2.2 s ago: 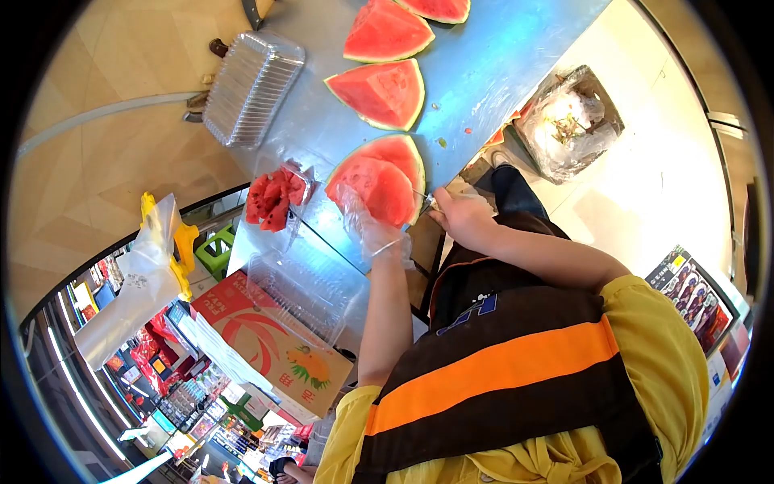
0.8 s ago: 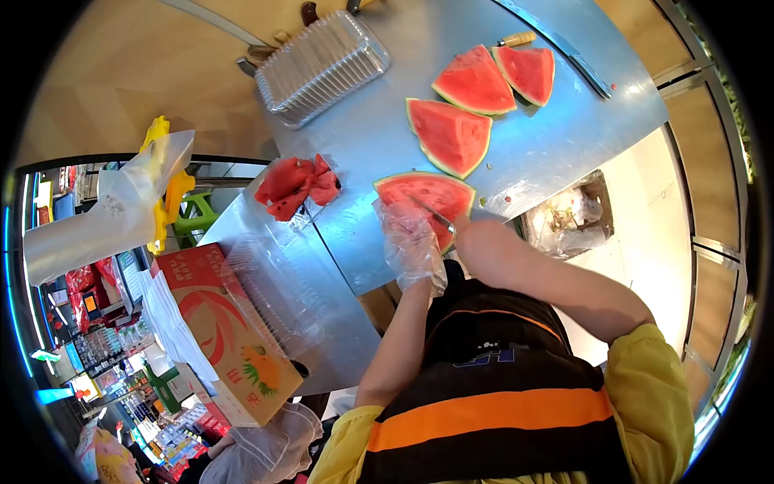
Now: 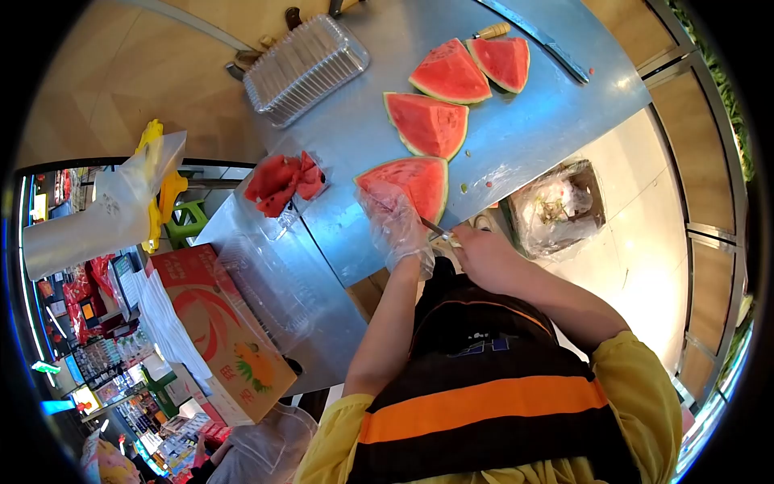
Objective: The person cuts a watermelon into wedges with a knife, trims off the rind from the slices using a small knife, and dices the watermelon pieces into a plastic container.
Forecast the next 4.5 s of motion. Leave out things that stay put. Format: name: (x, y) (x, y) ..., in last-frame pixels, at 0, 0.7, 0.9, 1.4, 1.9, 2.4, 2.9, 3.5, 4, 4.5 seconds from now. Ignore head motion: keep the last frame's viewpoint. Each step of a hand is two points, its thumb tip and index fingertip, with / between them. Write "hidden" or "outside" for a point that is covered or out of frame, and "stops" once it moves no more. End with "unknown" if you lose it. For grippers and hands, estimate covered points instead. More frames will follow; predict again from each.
small knife with wooden handle: (437, 230) (437, 184) (441, 217) (470, 216) (462, 186) (403, 164) (417, 212) (441, 217) (422, 179) (440, 215)
left hand: (396, 192)/(355, 187) (425, 199)/(365, 182) (428, 197)/(369, 179) (398, 201)/(365, 176) (408, 213)/(386, 178) (400, 207)/(371, 188) (398, 210)/(372, 193) (397, 205)/(364, 197) (417, 203)/(359, 189) (414, 206)/(360, 190)
right hand: (459, 252)/(462, 239) (458, 205)/(463, 195) (454, 234)/(458, 223) (501, 249)/(500, 227) (489, 211)/(488, 200) (433, 183)/(433, 170) (431, 234)/(439, 222) (472, 251)/(475, 233) (450, 203)/(457, 192) (450, 238)/(453, 217)

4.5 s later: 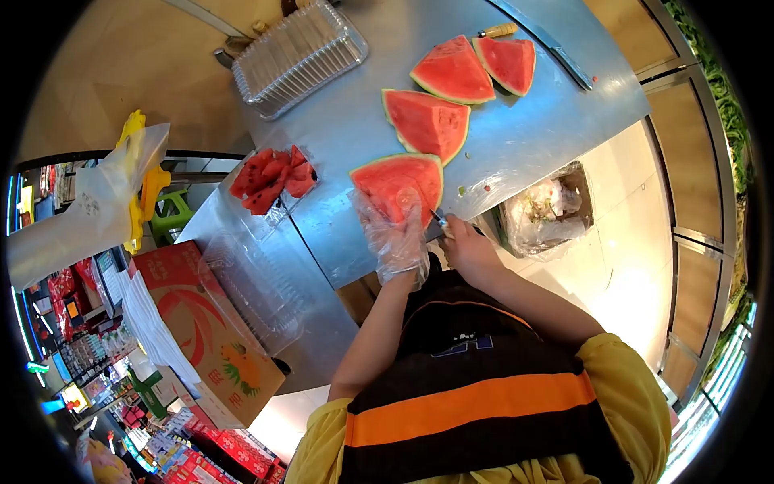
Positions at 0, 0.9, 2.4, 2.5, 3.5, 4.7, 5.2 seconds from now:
watermelon wedge: (400, 186) (404, 205) (367, 212) (366, 212) (368, 206) (377, 202) (379, 210)
small knife with wooden handle: (438, 218) (473, 194) (397, 233) (404, 244) (377, 185) (437, 232) (443, 204)
left hand: (412, 208)/(355, 190) (411, 195)/(386, 162) (378, 225)/(327, 214) (373, 224)/(327, 212) (387, 215)/(337, 202) (375, 215)/(338, 202) (337, 227)/(335, 201)
right hand: (447, 243)/(451, 220) (495, 231)/(495, 218) (415, 254)/(420, 237) (417, 262)/(422, 248) (408, 203)/(417, 189) (465, 262)/(465, 242) (466, 230)/(465, 220)

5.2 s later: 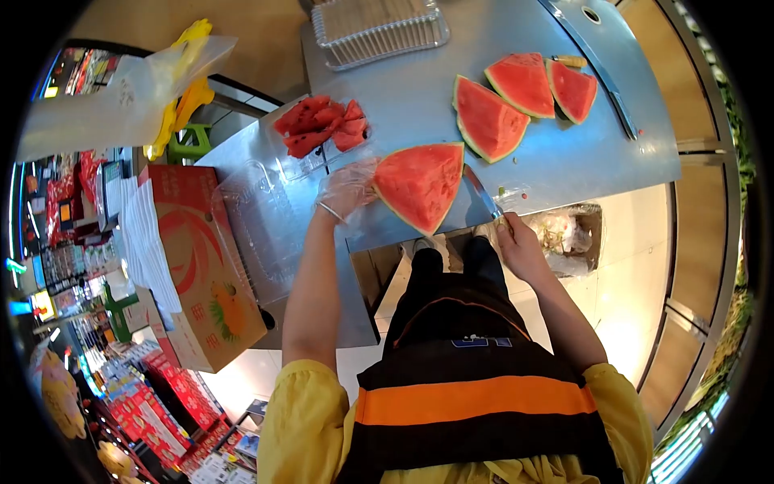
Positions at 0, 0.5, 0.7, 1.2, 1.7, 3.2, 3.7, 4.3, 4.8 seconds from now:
watermelon wedge: (422, 185) (441, 173) (453, 170) (329, 207) (267, 205) (546, 249) stops
watermelon wedge: (489, 120) (489, 120) (489, 120) (489, 120) (489, 120) (489, 120) (501, 118) (496, 158) (495, 157)
small knife with wooden handle: (485, 196) (469, 169) (467, 166) (312, 199) (281, 216) (638, 260) (564, 104) (548, 164) (531, 159)
left hand: (375, 189)/(380, 164) (382, 209)/(397, 188) (399, 208)/(401, 203) (262, 268)/(265, 257) (222, 271)/(212, 262) (595, 242)/(595, 234) (506, 89)/(484, 87) (501, 166)/(488, 134) (489, 163)/(473, 129)
right hand: (500, 227)/(501, 218) (484, 195)/(479, 193) (482, 191)/(477, 188) (341, 217)/(344, 215) (300, 228)/(308, 219) (628, 283)/(625, 276) (579, 138)/(581, 127) (555, 195)/(557, 186) (538, 194)/(544, 185)

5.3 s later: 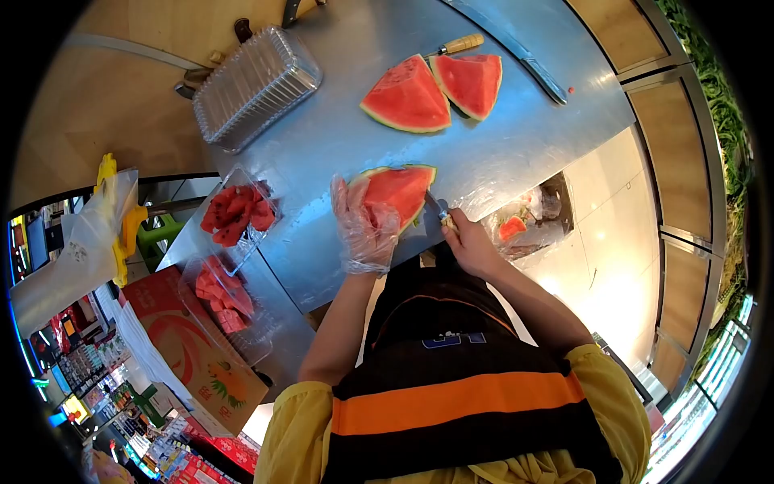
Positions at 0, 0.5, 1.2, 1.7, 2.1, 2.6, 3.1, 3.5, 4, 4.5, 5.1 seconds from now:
watermelon wedge: (393, 197) (392, 197) (392, 194) (390, 193) (388, 190) (386, 189) (386, 189) (384, 190) (390, 211) (372, 199) (372, 199)
small knife with wooden handle: (437, 207) (435, 215) (413, 242) (438, 223) (447, 205) (436, 210) (430, 221) (421, 225) (430, 229) (444, 202) (414, 213)
left hand: (383, 213)/(362, 184) (380, 210)/(361, 184) (389, 211)/(360, 188) (376, 200)/(333, 174) (387, 185)/(359, 158) (387, 178)/(358, 162) (378, 178)/(356, 162) (381, 175)/(353, 161) (401, 198)/(378, 160) (365, 192)/(354, 181) (368, 195)/(345, 185)
right hand: (446, 228)/(449, 217) (442, 238)/(447, 222) (415, 256)/(423, 250) (454, 237)/(456, 227) (469, 239)/(470, 224) (449, 241)/(454, 226) (434, 243)/(442, 222) (428, 246)/(437, 240) (439, 246)/(442, 234) (456, 236)/(460, 223) (421, 235)/(427, 225)

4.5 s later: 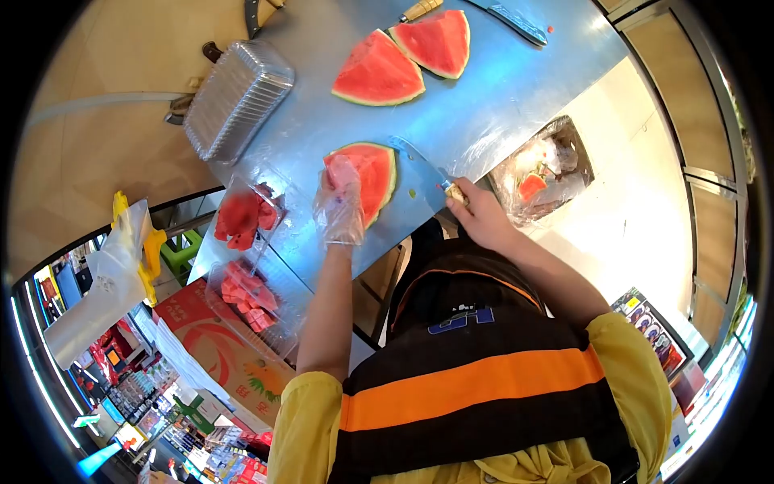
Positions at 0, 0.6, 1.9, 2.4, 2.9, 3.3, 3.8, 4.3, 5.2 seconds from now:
watermelon wedge: (364, 179) (361, 179) (367, 173) (363, 172) (371, 172) (373, 169) (373, 167) (392, 167) (394, 176)
small knife with wooden handle: (431, 168) (404, 185) (426, 168) (380, 177) (401, 209) (407, 149) (418, 186) (442, 196) (433, 167)
left hand: (352, 173)/(342, 165) (354, 177)/(334, 171) (371, 187)/(335, 174) (370, 184)/(333, 171) (365, 181)/(335, 173) (377, 178)/(341, 167) (399, 184)/(340, 174) (413, 184)/(352, 180) (386, 200)/(393, 128)
right hand: (449, 201)/(452, 187) (415, 205)/(420, 195) (456, 205)/(460, 192) (401, 198)/(414, 187) (417, 235)/(424, 218) (436, 185)/(443, 170) (419, 203)/(430, 190) (455, 223)/(459, 199) (456, 181)/(447, 161)

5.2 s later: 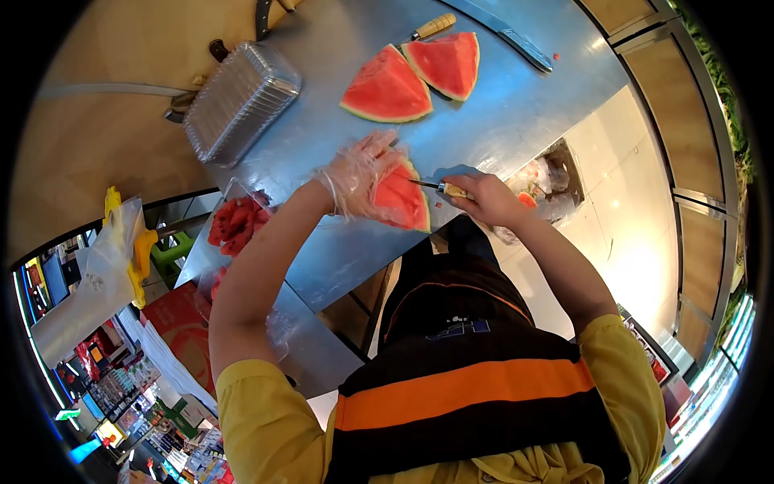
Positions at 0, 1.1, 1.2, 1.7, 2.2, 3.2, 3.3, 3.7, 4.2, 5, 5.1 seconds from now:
watermelon wedge: (398, 194) (380, 169) (379, 168) (364, 166) (371, 168) (388, 178) (382, 177) (383, 170) stops
small knife with wooden handle: (435, 186) (430, 175) (420, 170) (390, 167) (408, 207) (461, 196) (463, 178) (414, 153) (424, 156) (407, 184) (421, 191)
left hand: (388, 217)/(400, 146) (384, 182)/(361, 177) (387, 184)/(359, 176) (380, 181)/(335, 167) (381, 177)/(350, 157) (371, 175)/(349, 132) (377, 192)/(351, 140) (393, 205)/(371, 165) (396, 195)/(348, 170) (400, 201)/(346, 172) (399, 201)/(346, 172)
right hand: (457, 201)/(450, 181) (447, 211)/(446, 204) (439, 206)/(439, 197) (415, 202)/(421, 184) (413, 227)/(422, 214) (483, 238)/(484, 217) (483, 218)/(486, 200) (441, 184)/(440, 162) (445, 177)/(431, 149) (425, 207)/(426, 186) (438, 212)/(441, 190)

